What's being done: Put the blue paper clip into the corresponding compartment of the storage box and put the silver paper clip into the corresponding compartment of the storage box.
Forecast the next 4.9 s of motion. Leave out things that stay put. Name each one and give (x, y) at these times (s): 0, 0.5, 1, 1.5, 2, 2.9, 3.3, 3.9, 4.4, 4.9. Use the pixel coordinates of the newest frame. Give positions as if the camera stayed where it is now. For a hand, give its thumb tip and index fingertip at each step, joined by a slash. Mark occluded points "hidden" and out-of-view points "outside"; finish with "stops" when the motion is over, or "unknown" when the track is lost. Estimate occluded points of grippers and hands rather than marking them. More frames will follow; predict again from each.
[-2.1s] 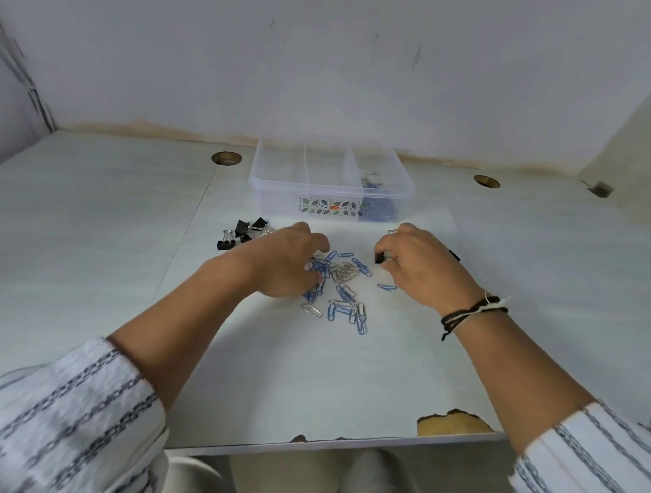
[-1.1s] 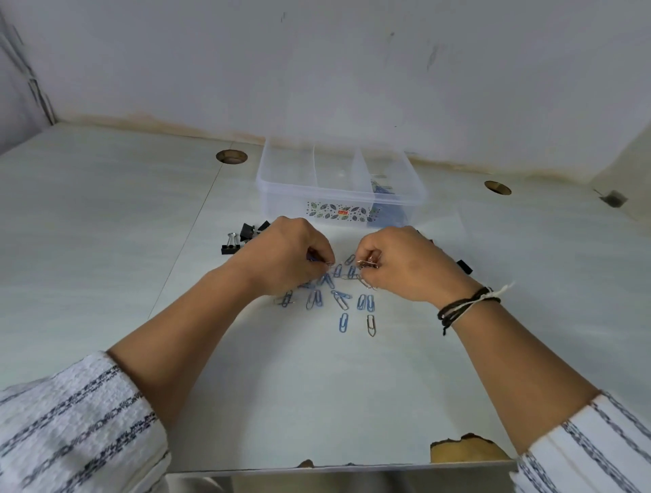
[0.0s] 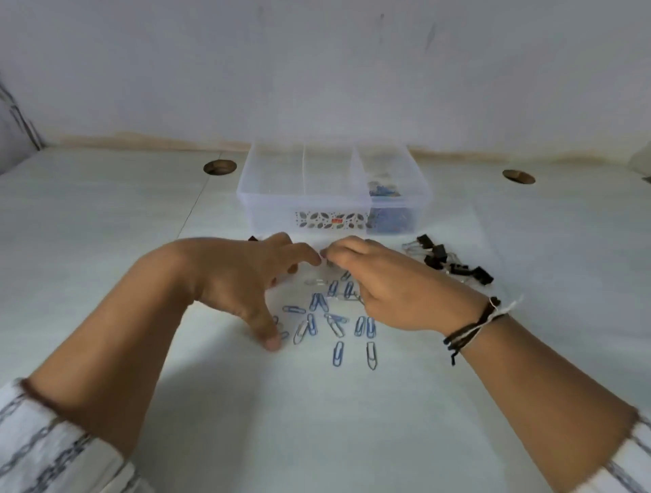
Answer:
bunch of mostly blue paper clips: (334, 310) (334, 310) (335, 293) (335, 294) (358, 224) hidden hidden hidden hidden hidden
small bunch of paper clips: hidden hidden hidden hidden (328, 298) (328, 298) (337, 299) (340, 294) (396, 152) hidden
left hand: (280, 358)/(327, 268) (314, 343)/(330, 277) (300, 329)/(323, 276) (323, 297)/(326, 293) (335, 239)/(329, 241) (266, 345)/(288, 306) (310, 305)/(313, 284) (306, 296)/(306, 298) (385, 134)/(375, 143) (338, 319)/(342, 270)
right hand: (369, 283)/(325, 255) (374, 378)/(362, 286) (333, 339)/(347, 283) (339, 297)/(338, 294) (390, 234)/(383, 231) (368, 283)/(325, 255) (341, 312)/(340, 265) (353, 293)/(338, 294) (409, 162)/(403, 162) (362, 275)/(348, 259)

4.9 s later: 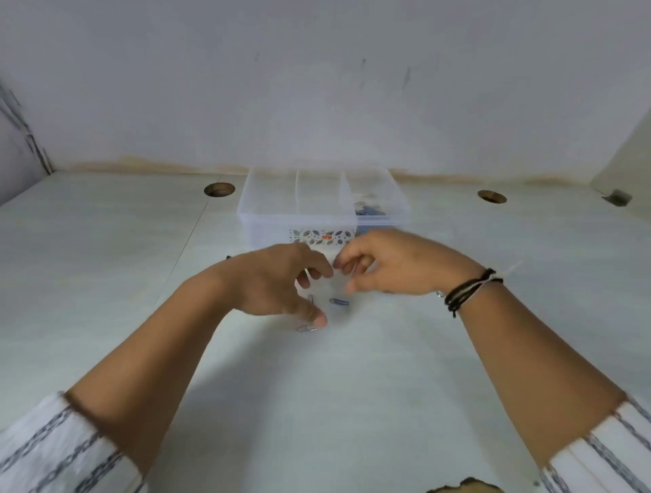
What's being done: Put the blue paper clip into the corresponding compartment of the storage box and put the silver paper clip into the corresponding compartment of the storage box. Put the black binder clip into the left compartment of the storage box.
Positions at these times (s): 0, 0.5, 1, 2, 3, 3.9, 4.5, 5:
few blue and silver paper clips: (308, 315) (315, 313) (311, 302) (294, 289) (371, 182) hidden hidden hidden
blue paper clip: hidden hidden (319, 317) (313, 318) (307, 326) (357, 223) hidden hidden
bunch of black binder clips: (227, 281) (227, 281) (227, 281) (227, 281) (227, 281) (227, 281) (224, 293) (240, 291)
bunch of black binder clips: (408, 268) (408, 268) (408, 268) (408, 268) (408, 268) (408, 268) (392, 277) (371, 232)
left hand: (327, 324)/(332, 281) (310, 311)/(312, 307) (302, 305)/(306, 294) (290, 291)/(291, 283) (367, 173)/(364, 169) (270, 254)/(258, 255) (246, 298)/(250, 292) (261, 301)/(266, 292)
right hand: (349, 285)/(337, 271) (341, 307)/(338, 311) (320, 304)/(314, 297) (323, 318)/(327, 315) (403, 171)/(389, 168) (356, 224)/(357, 233) (380, 290)/(380, 273) (370, 214)/(358, 228)

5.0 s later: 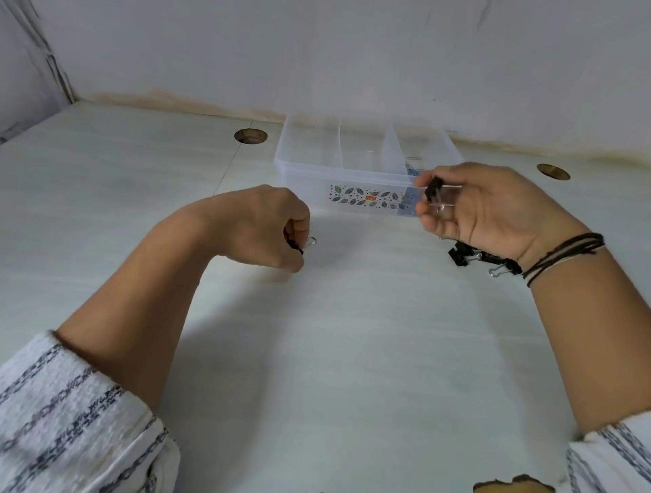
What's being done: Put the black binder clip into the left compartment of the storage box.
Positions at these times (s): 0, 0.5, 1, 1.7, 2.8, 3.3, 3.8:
bunch of black binder clips: (296, 244) (275, 198) (243, 194) (246, 200) (230, 205) (239, 212) (230, 192)
bunch of black binder clips: (437, 193) (473, 215) (456, 224) (501, 199) (479, 219) (481, 208) (479, 226)
left hand: (298, 260)/(303, 251) (300, 161)/(280, 177) (260, 186)/(259, 184) (258, 198)/(273, 185) (255, 234)/(239, 221) (280, 220)/(227, 236) (241, 182)/(243, 197)
right hand: (434, 173)/(415, 188) (448, 213)/(486, 222) (450, 235)/(452, 225) (488, 184)/(467, 204) (464, 226)/(462, 227) (462, 195)/(447, 190) (438, 259)/(467, 245)

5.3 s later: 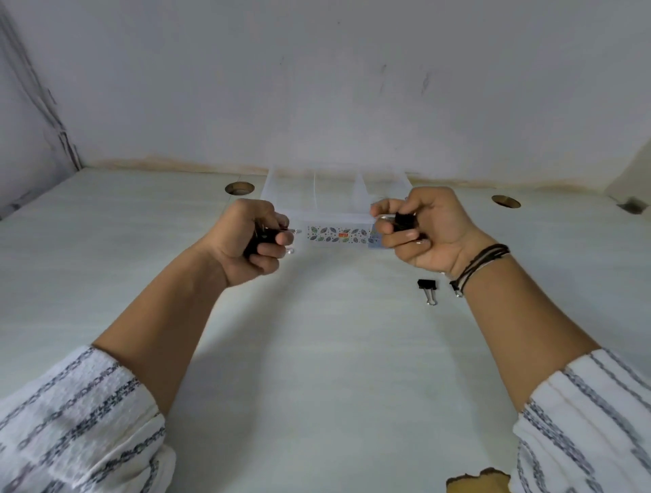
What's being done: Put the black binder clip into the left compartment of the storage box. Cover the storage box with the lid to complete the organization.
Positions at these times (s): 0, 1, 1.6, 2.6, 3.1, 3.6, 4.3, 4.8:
bunch of black binder clips: (262, 239) (332, 216) stops
bunch of black binder clips: (405, 222) (346, 223) stops
black binder clip: (273, 252) (273, 252) (277, 254) (298, 260) hidden hidden hidden hidden
few black binder clips: (466, 288) (466, 288) (461, 288) (468, 273) (476, 243) (476, 251) (352, 194) hidden
black binder clip: (427, 287) (427, 287) (427, 287) (427, 287) (427, 287) (387, 247) (334, 194) hidden
left hand: (277, 228)/(274, 224) (276, 205)/(275, 196) (269, 257)/(265, 256) (302, 262)/(318, 247) (421, 262)/(386, 278) (436, 265)/(402, 266) (350, 169)/(344, 174) (257, 206)/(260, 208)
right hand: (399, 215)/(380, 216) (422, 228)/(412, 226) (469, 296)/(454, 274) (442, 267)/(484, 266) (469, 237)/(466, 247) (457, 227)/(451, 241) (360, 181)/(357, 183) (418, 217)/(416, 210)

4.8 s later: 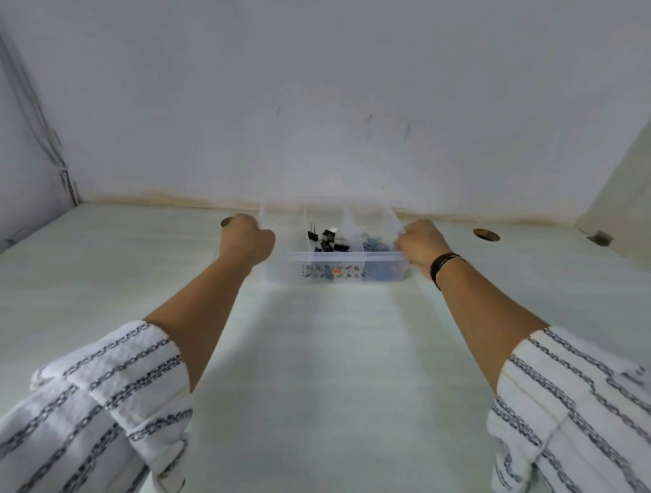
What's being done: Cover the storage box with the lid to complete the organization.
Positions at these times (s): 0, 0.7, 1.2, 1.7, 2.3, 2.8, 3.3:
clear plastic storage box: (332, 246) (331, 339) (331, 339) (331, 339) (331, 339) (324, 332) (327, 291)
translucent plastic lid: (529, 300) (529, 300) (528, 307) (372, 233) (322, 280) (322, 284) (329, 257)
left hand: (254, 240)/(257, 243) (226, 303)/(211, 269) (354, 272)/(346, 264) (310, 237)/(307, 223) (199, 298)/(199, 299) (259, 283)/(227, 252) (229, 245)/(228, 241)
right hand: (406, 250)/(403, 243) (457, 299)/(460, 329) (499, 320)/(525, 343) (461, 309)/(464, 302) (426, 295)/(435, 306) (377, 284)/(409, 253) (406, 250)/(408, 243)

